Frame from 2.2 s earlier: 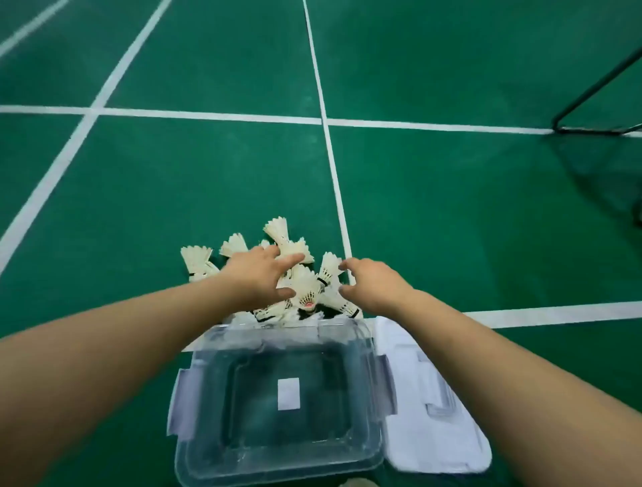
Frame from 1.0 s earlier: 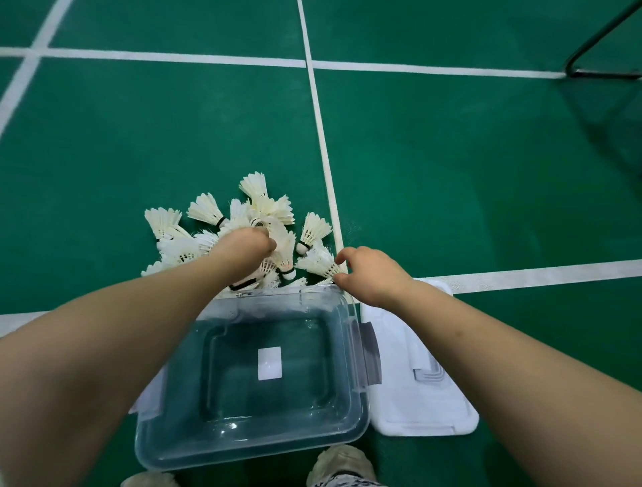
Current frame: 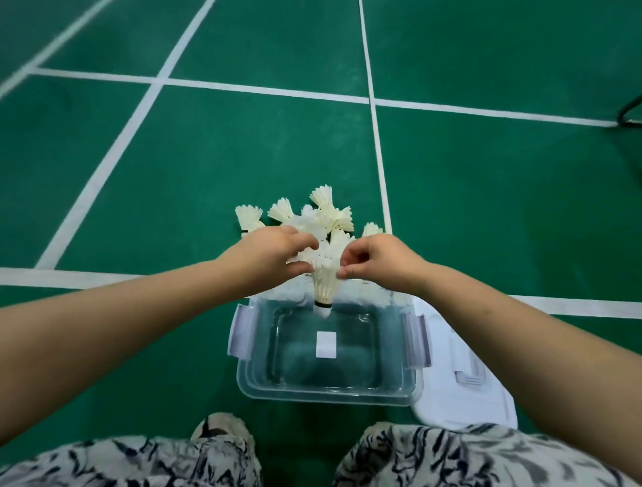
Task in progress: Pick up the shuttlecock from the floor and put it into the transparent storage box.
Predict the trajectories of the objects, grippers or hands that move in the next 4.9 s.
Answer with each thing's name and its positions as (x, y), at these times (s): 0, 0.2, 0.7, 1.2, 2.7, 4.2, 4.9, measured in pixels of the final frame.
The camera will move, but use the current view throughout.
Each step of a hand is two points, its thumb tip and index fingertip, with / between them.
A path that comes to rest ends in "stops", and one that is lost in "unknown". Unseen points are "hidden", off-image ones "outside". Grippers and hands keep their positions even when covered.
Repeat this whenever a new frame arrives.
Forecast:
white feather shuttlecock: (324, 284) (340, 313) (296, 316) (298, 316) (294, 323) stops
white feather shuttlecock: (306, 229) (286, 248) (278, 261) (290, 278) (333, 321) (321, 328) (315, 332)
left hand: (316, 263)/(316, 243) (293, 278)/(291, 258) (283, 294)/(279, 281) (288, 304)/(288, 296) (316, 306)/(320, 285) (281, 239)/(281, 211) (330, 260)/(335, 227)
right hand: (334, 275)/(344, 273) (339, 294)/(346, 298) (310, 313)/(308, 316) (305, 313)/(303, 322) (346, 315)/(348, 323) (340, 319)/(339, 317) (338, 317)/(330, 313)

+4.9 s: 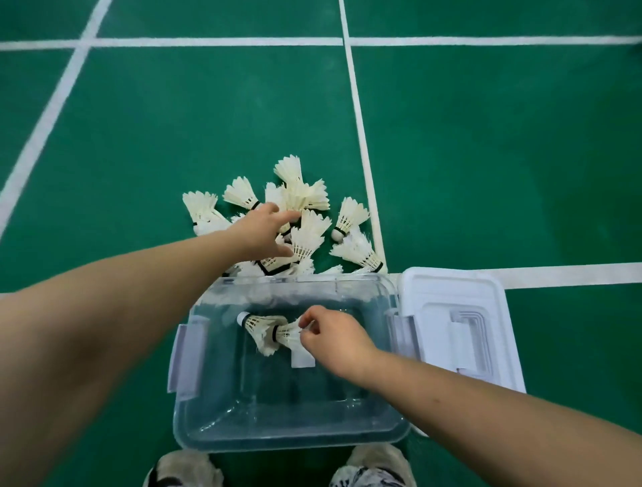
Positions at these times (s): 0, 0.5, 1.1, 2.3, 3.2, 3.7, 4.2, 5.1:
white feather shuttlecock: (310, 232) (311, 231) (299, 225) (274, 269) (304, 337) (304, 324) (297, 327) hidden
white feather shuttlecock: hidden hidden hidden (265, 328) (246, 304) (248, 301) (250, 305) (279, 339)
white feather shuttlecock: hidden hidden hidden hidden (216, 313) (219, 313) (220, 316) (248, 332)
left hand: (295, 251)/(300, 209) (302, 256)/(306, 225) (289, 245)/(289, 240) (246, 322)/(251, 311) (231, 312)/(229, 306) (234, 312)/(232, 306) (238, 318)/(235, 312) (263, 343)/(259, 330)
right hand: (305, 327)/(298, 319) (309, 326)/(301, 320) (311, 333)/(299, 334) (283, 271)/(292, 268) (319, 329)/(321, 344) (321, 316)/(319, 325) (314, 340)/(307, 336) (282, 348)/(273, 307)

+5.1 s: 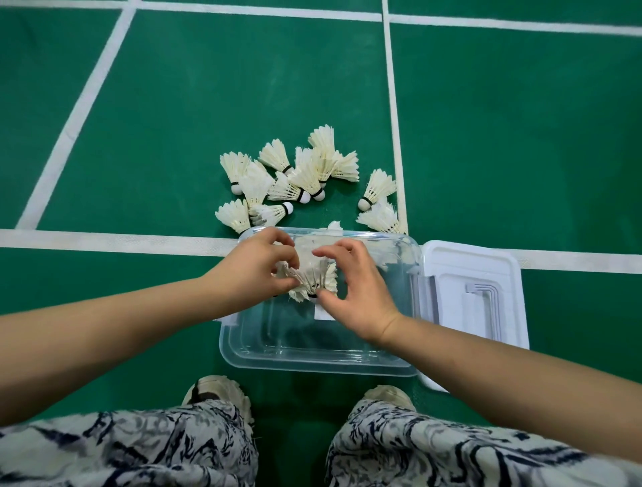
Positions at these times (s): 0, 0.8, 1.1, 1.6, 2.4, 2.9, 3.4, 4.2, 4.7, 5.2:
white feather shuttlecock: (316, 278) (364, 288) (352, 283) (332, 278) hidden hidden (335, 282) stops
white feather shuttlecock: (287, 272) (293, 268) (286, 266) (278, 266) (295, 270) (350, 277) (356, 276) (352, 283) stops
left hand: (301, 283)/(296, 272) (304, 279)/(307, 240) (296, 277)/(296, 243) (285, 275)/(283, 243) (304, 280)/(306, 243) (321, 280)/(320, 244) (300, 271)/(304, 244) (267, 221)/(274, 198) (308, 179)/(315, 159) (360, 235)/(364, 197)
right hand: (317, 288)/(311, 252) (367, 264)/(366, 274) (361, 266)/(360, 278) (342, 275)/(341, 284) (314, 289)/(309, 265) (349, 269)/(352, 275) (361, 268)/(362, 276) (357, 285)/(347, 283) (357, 278)/(364, 258) (345, 294)/(343, 277)

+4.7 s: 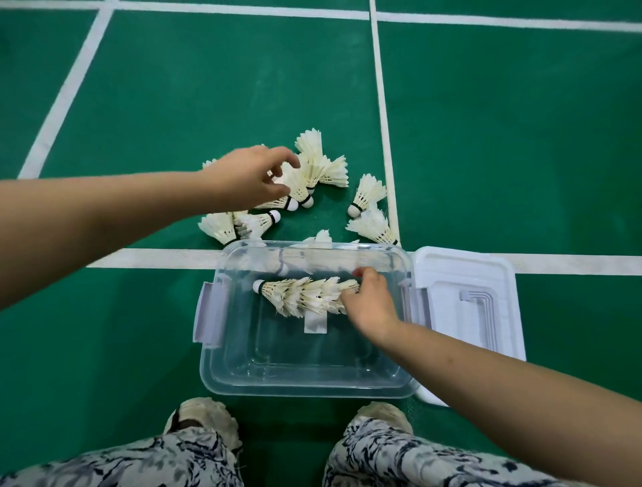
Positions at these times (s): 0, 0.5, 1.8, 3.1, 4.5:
white feather shuttlecock: hidden hidden (354, 217) (302, 188) (327, 268)
white feather shuttlecock: hidden hidden (327, 220) (281, 205) (269, 248)
white feather shuttlecock: hidden hidden (311, 230) (259, 222) (247, 271)
left hand: (291, 190)/(298, 168) (349, 244)/(353, 204) (302, 208)/(309, 211) (254, 184)/(265, 189) (240, 277)/(232, 278)
right hand: (347, 291)/(353, 268) (334, 309)/(332, 290) (332, 312)/(323, 303) (307, 200)/(310, 208) (343, 251)/(342, 266)

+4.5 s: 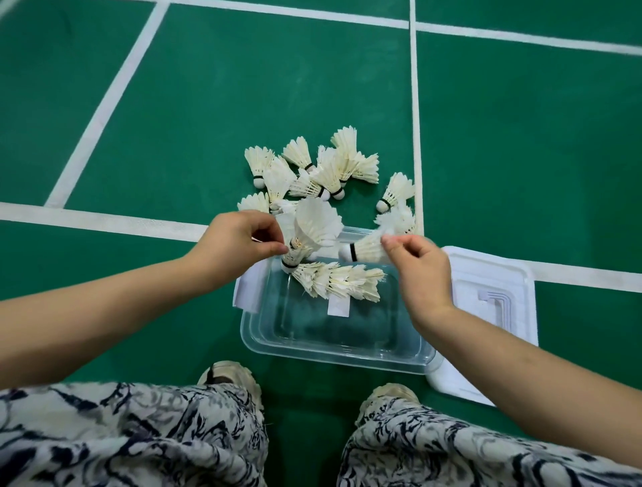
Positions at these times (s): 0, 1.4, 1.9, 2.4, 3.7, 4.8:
white feather shuttlecock: (367, 248) (298, 325) stops
white feather shuttlecock: (316, 225) (328, 248) (347, 255) (367, 275) (324, 318) (325, 325)
white feather shuttlecock: (294, 244) (306, 270) (323, 281) (316, 275) (301, 261) (342, 290)
left hand: (287, 249)/(282, 248) (300, 268)/(293, 267) (321, 275)/(315, 274) (309, 275)/(305, 275) (290, 269)/(283, 271) (334, 285)/(337, 277)
right hand: (382, 235)/(381, 247) (344, 264)/(350, 238) (359, 269)/(361, 269) (388, 279)/(395, 288) (339, 324)/(342, 330) (346, 302)/(347, 298)

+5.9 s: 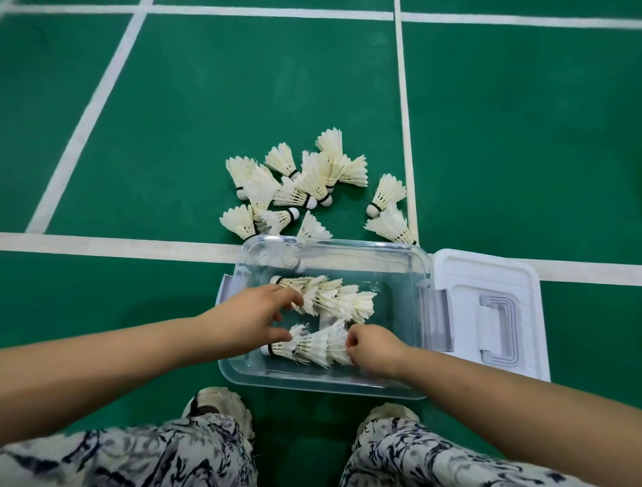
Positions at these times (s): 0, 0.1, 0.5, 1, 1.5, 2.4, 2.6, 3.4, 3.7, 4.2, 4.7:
white feather shuttlecock: (391, 227) (391, 227) (391, 227) (391, 227) (391, 227) (378, 212) (364, 206) (328, 323) (327, 326) (370, 304) (359, 337)
white feather shuttlecock: hidden hidden hidden hidden hidden (379, 181) (368, 175) (324, 290) (327, 297) (328, 267) (315, 284)
left hand: (296, 333)/(308, 301) (298, 332)/(309, 301) (328, 327)/(343, 297) (363, 247)/(363, 236) (400, 204)/(381, 209) (380, 189)/(363, 190) (367, 181)/(348, 178) (338, 299)/(316, 288) (333, 299)/(318, 290) (324, 272)/(308, 268) (311, 289)/(294, 284)
right hand: (351, 345)/(348, 351) (347, 344)/(350, 345) (351, 309)/(362, 328) (353, 270)/(371, 287) (350, 259)/(366, 272) (373, 253)/(392, 275) (375, 235)/(390, 254) (326, 300)/(328, 286) (334, 305)/(341, 298) (368, 305)/(379, 300) (364, 316)/(371, 319)

